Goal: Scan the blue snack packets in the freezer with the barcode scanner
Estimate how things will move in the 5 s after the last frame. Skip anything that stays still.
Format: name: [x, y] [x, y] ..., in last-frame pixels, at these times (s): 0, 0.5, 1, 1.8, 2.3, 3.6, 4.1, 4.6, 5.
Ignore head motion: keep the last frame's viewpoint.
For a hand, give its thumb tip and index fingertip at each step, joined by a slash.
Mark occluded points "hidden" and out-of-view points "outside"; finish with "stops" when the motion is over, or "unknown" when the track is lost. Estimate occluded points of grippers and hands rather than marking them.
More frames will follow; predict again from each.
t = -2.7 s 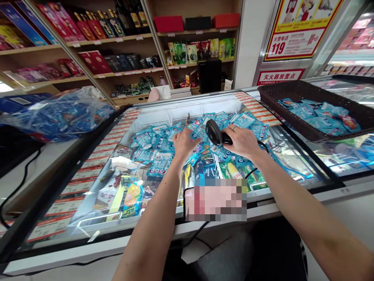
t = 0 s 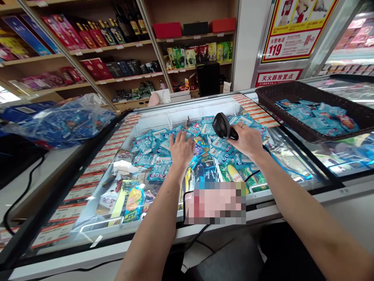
black barcode scanner: [223, 126] [224, 128] [224, 128] [223, 128] [213, 140] [215, 137] stops
blue snack packet: hidden hidden [208, 143] [201, 135] [196, 136] hidden hidden hidden hidden
left hand: [195, 143]/[195, 140] [202, 145]/[204, 140] [220, 146]/[211, 143] [198, 135]/[194, 130] [192, 134]/[190, 131] [191, 138]/[190, 130] [195, 142]/[193, 139] [204, 145]/[201, 144] [216, 159]/[207, 146]
right hand: [230, 137]/[232, 130] [229, 137]/[232, 130] [230, 137]/[233, 130] [228, 139]/[232, 131] [223, 148]/[221, 139] [224, 145]/[224, 136] stops

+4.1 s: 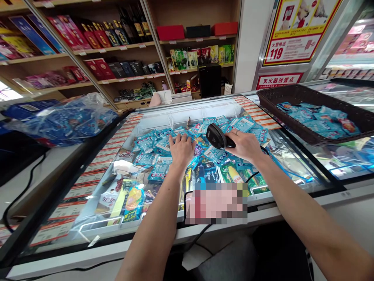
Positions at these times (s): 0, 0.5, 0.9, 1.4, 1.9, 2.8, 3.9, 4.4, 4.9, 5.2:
blue snack packet: hidden hidden [205, 147] [202, 142] [194, 135] [196, 132] hidden hidden hidden hidden
left hand: [197, 143]/[195, 139] [206, 145]/[202, 145] [217, 159]/[209, 147] [206, 149]/[201, 135] [196, 140]/[191, 132] [198, 139]/[191, 143] [187, 138]/[176, 124] [197, 144]/[197, 141] [195, 144]/[198, 137] [200, 142]/[200, 134]

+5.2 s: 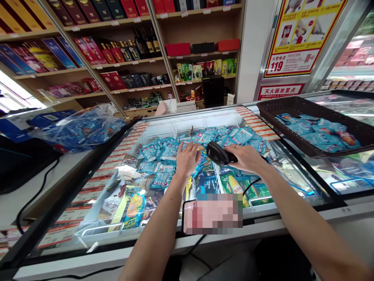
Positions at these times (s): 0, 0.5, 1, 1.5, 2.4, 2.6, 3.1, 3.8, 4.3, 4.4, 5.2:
black barcode scanner: [219, 154] [223, 146] [224, 146] [218, 152] [216, 154] [216, 153] [221, 147] [226, 147] [221, 145] [224, 141] [238, 128]
blue snack packet: hidden hidden [204, 139] [197, 143] [199, 143] [199, 143] hidden hidden hidden hidden hidden
left hand: [200, 152]/[201, 145] [208, 139]/[199, 140] [209, 144]/[199, 134] [197, 149]/[193, 143] [197, 149]/[193, 140] [198, 149]/[193, 140] [195, 151]/[195, 142] [186, 150]/[186, 145] [187, 155]/[191, 152] [189, 155]/[192, 152] [214, 133]/[211, 128]
right hand: [228, 161]/[225, 153] [233, 154]/[232, 146] [232, 154]/[232, 146] [227, 161]/[226, 149] [227, 162]/[225, 154] [227, 162]/[225, 154] [230, 156]/[230, 147] [235, 156]/[234, 147] [230, 155]/[229, 145] [231, 152]/[232, 144] [239, 139]/[242, 139]

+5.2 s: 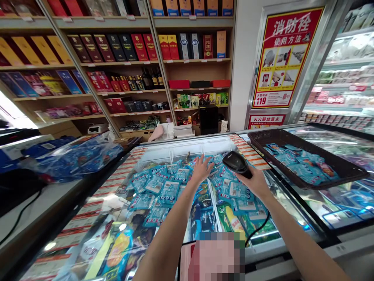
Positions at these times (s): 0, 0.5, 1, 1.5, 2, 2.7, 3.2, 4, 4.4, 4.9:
black barcode scanner: [236, 163] [232, 166] [227, 171] [230, 177] [224, 196] [216, 190] [211, 187] [212, 188] [220, 179] [222, 178]
blue snack packet: hidden hidden hidden [202, 183] [200, 186] [188, 175] [185, 173] [190, 174] [184, 174] hidden
left hand: [214, 164]/[211, 158] [220, 170]/[219, 162] [219, 186]/[217, 173] [207, 190]/[201, 177] [203, 195]/[196, 182] [186, 179]/[184, 175] [185, 180]/[181, 176] [190, 181]/[187, 176] [184, 181]/[180, 174] [196, 189]/[200, 182]
right hand: [237, 174]/[240, 173] [234, 175]/[236, 174] [232, 182]/[232, 177] [236, 190]/[236, 184] [236, 207]/[231, 197] [226, 199]/[222, 189] [222, 196]/[217, 184] [222, 198]/[220, 187] [228, 189]/[228, 180] [230, 188]/[231, 180]

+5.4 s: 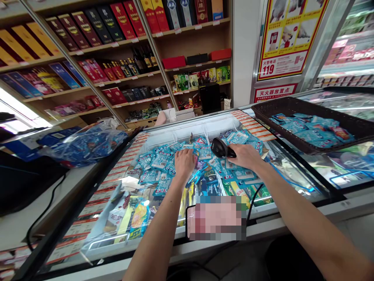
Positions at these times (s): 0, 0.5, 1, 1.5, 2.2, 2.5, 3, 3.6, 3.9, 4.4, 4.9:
black barcode scanner: [221, 149] [221, 148] [220, 150] [217, 154] [217, 155] [217, 155] [218, 151] [224, 141] [227, 140] [226, 141] [225, 142]
blue snack packet: hidden [202, 151] [196, 148] [196, 148] [196, 148] [196, 147] [193, 147] hidden hidden hidden hidden
left hand: [195, 155]/[195, 151] [207, 153]/[198, 153] [195, 153]/[190, 150] [195, 153]/[193, 153] [196, 153]/[193, 153] [196, 153]/[193, 153] [193, 152]/[190, 150] [202, 158]/[204, 151] [192, 158]/[196, 153] [203, 157]/[202, 154] [214, 165]/[207, 158]
right hand: [229, 157]/[230, 150] [229, 157]/[230, 150] [228, 159]/[228, 150] [226, 162]/[224, 153] [226, 163]/[224, 154] [226, 163]/[225, 155] [227, 160]/[226, 151] [231, 151]/[233, 143] [233, 150]/[236, 144] [231, 150]/[236, 144] [230, 152]/[235, 146]

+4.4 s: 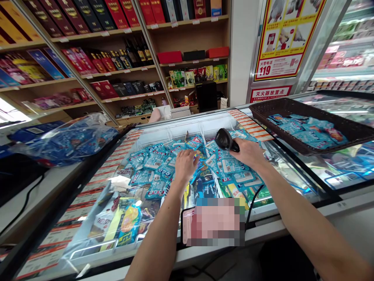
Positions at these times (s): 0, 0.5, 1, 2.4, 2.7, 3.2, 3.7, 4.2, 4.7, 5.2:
black barcode scanner: [225, 140] [223, 142] [221, 145] [212, 155] [213, 155] [215, 151] [221, 144] stops
blue snack packet: hidden [205, 159] [198, 149] [199, 148] [199, 148] [178, 146] [176, 149] stops
left hand: [200, 157]/[199, 153] [212, 165]/[204, 158] [198, 152]/[194, 147] [195, 151]/[194, 149] [194, 151]/[193, 150] [174, 149]/[170, 144] [198, 159]/[199, 154] [204, 159]/[206, 150] [212, 153]/[213, 151] [208, 150]/[199, 152]
right hand: [230, 150]/[235, 144] [229, 152]/[233, 146] [228, 154]/[230, 148] [223, 163]/[221, 153] [223, 163]/[221, 153] [224, 160]/[224, 150] [227, 154]/[229, 146] [229, 151]/[232, 144] [228, 152]/[232, 145] [228, 153]/[231, 146]

